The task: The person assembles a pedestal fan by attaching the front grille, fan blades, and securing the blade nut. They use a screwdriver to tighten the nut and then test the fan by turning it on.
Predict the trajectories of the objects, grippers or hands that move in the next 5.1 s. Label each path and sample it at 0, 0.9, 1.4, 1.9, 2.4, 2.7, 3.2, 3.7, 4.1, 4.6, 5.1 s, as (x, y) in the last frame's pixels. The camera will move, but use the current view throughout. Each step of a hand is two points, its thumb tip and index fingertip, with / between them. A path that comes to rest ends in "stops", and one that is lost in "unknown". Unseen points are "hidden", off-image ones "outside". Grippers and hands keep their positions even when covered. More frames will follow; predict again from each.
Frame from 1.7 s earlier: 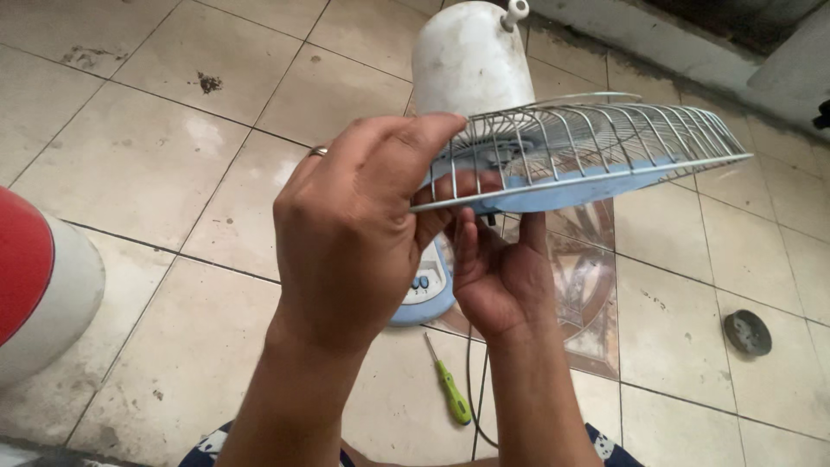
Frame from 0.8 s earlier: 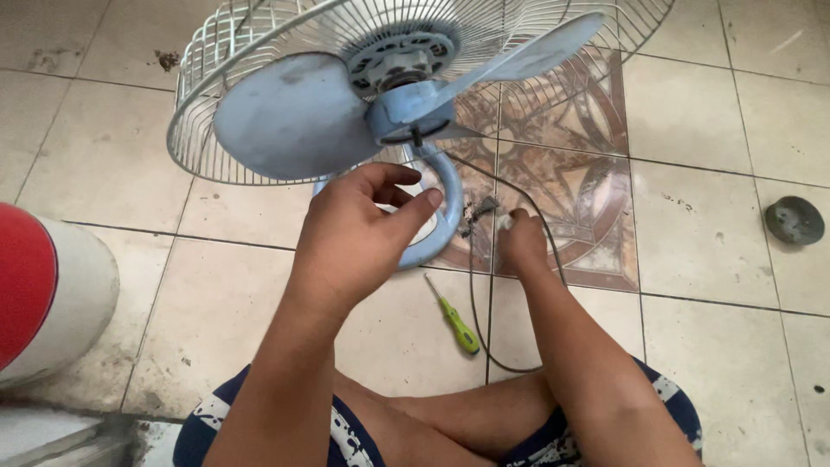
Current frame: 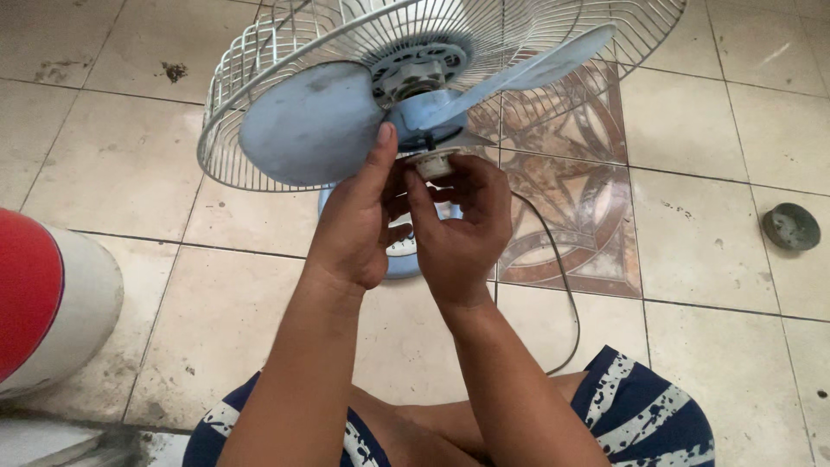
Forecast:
white plastic blade nut: (433, 162) (435, 160) (435, 156) (434, 152) (430, 149) (427, 153) (431, 152) (433, 152) (428, 151) (447, 168) (492, 220)
left hand: (380, 131)/(421, 150) (384, 128)/(416, 147) (383, 126)/(417, 148) (382, 126)/(415, 145) (381, 126)/(414, 142) (378, 125)/(413, 150) (380, 124)/(415, 147) (383, 123)/(417, 155) (379, 125)/(416, 156) (412, 163)/(426, 167) (477, 260)/(481, 191)
right hand: (413, 178)/(454, 158) (422, 172)/(452, 157) (425, 167)/(454, 154) (418, 167)/(454, 146) (419, 166)/(447, 149) (412, 171)/(437, 152) (422, 168)/(453, 150) (461, 152)/(447, 154) (455, 153)/(445, 147) (474, 166)/(444, 168) (508, 196)/(471, 208)

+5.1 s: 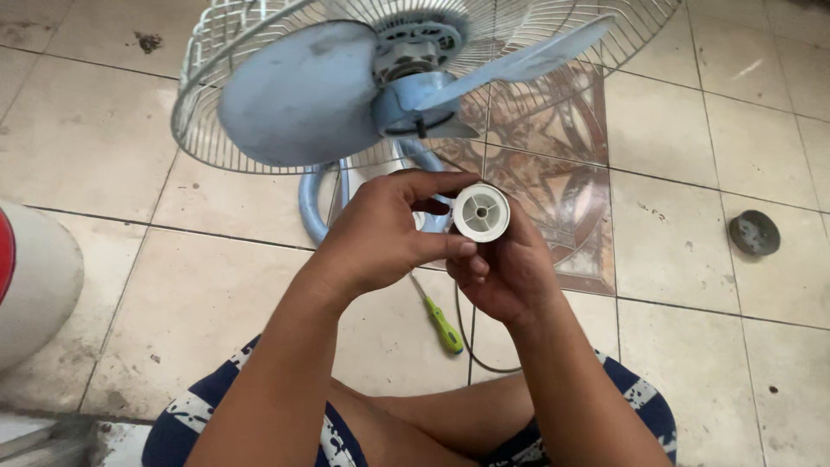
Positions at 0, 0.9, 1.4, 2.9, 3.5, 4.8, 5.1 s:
white plastic blade nut: (481, 213) (485, 266) (457, 249) (464, 263) (372, 290) (389, 317) (362, 361)
green-handled screwdriver: (438, 318) (451, 328) (583, 299) (517, 310) (473, 359) outside outside
left hand: (465, 252)/(472, 183) (469, 274)/(497, 232) (462, 279)/(456, 219) (482, 292)/(481, 241) (398, 299)/(402, 259) (425, 323)/(414, 286) (426, 333)/(390, 298)
right hand: (498, 189)/(461, 200) (435, 312)/(440, 298) (583, 312)/(557, 271) (506, 302)/(486, 278) (477, 348)/(454, 309) (433, 378)/(416, 341) (434, 408)/(422, 389)

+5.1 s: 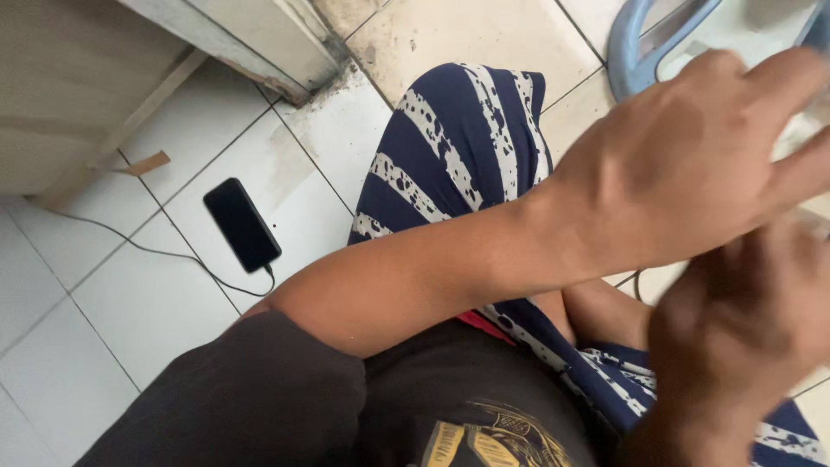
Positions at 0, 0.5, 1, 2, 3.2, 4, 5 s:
white plastic blade nut: (708, 133) (590, 164) (733, 226) hidden outside (820, 65) (822, 83)
green-handled screwdriver: (696, 224) (606, 248) (633, 339) (815, 219) outside (791, 183) (789, 197)
left hand: outside/(795, 101) (632, 189)/(618, 156) (750, 224)/(743, 146) outside outside outside outside
right hand: (717, 236)/(717, 214) (597, 249)/(591, 225) (630, 293)/(623, 261) outside outside (796, 195)/(812, 161) (818, 202)/(827, 167)

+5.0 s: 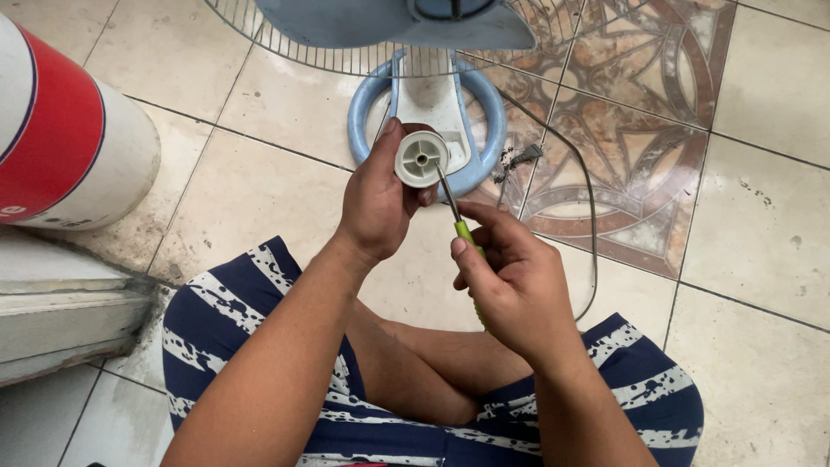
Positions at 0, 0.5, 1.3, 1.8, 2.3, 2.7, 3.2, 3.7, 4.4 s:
white plastic blade nut: (421, 158) (437, 164) (411, 134) (415, 136) (416, 147) (424, 146) (469, 93) (448, 49) (445, 43)
green-handled screwdriver: (464, 235) (453, 237) (481, 250) (459, 261) (475, 232) (457, 241) stops
left hand: (387, 123)/(431, 141) (401, 127)/(451, 145) (399, 123)/(413, 110) (429, 157)/(412, 112) (431, 165)/(414, 120) (432, 171)/(412, 117) (407, 141)/(395, 81) (403, 15)/(429, 36) (401, 3)/(430, 24)
right hand: (457, 246)/(458, 211) (447, 246)/(451, 213) (471, 244)/(475, 225) (452, 240)/(457, 225) (478, 207)/(493, 202) (438, 189)/(459, 155) (448, 117)/(488, 74) (428, 73)/(469, 42) (424, 64)/(467, 38)

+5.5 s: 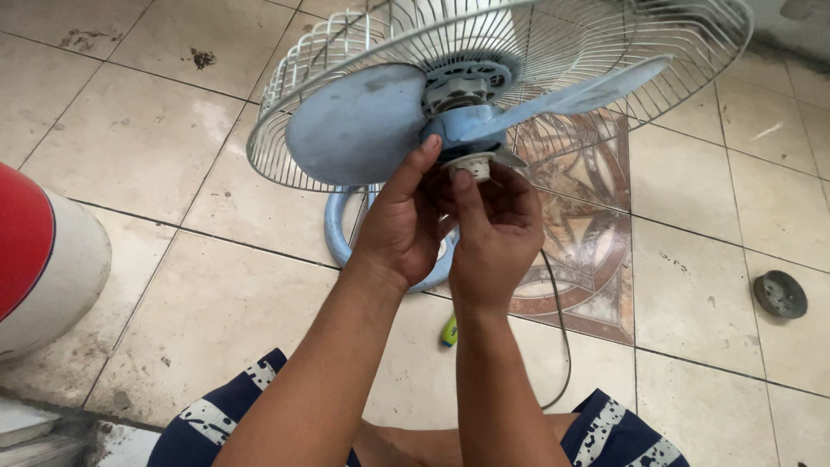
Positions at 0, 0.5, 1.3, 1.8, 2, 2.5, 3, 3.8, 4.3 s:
right hand: (467, 176)/(485, 161) (439, 182)/(474, 162) (446, 179)/(468, 165) (447, 183)/(493, 162) (442, 185)/(465, 162) (451, 201)/(502, 172) (453, 228)/(500, 187) (449, 235)/(512, 184) (450, 230)/(486, 180)

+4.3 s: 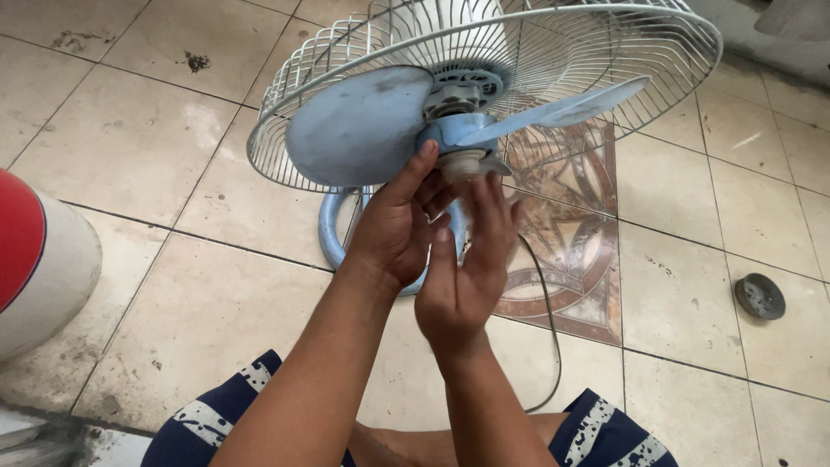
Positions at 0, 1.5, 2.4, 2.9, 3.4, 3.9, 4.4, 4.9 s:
white plastic blade nut: (460, 163) (456, 166) (443, 167) (445, 166) (444, 163) (443, 168) (448, 164) (441, 166)
left hand: (424, 146)/(445, 151) (418, 148)/(443, 156) (410, 144)/(433, 176) (411, 149)/(434, 158) (416, 145)/(432, 170) (415, 142)/(429, 174) stops
right hand: (447, 235)/(482, 187) (440, 178)/(454, 186) (473, 162)/(429, 172) (449, 168)/(445, 177) (463, 160)/(437, 177) (471, 164)/(433, 176) (451, 159)/(431, 186) (468, 159)/(433, 171)

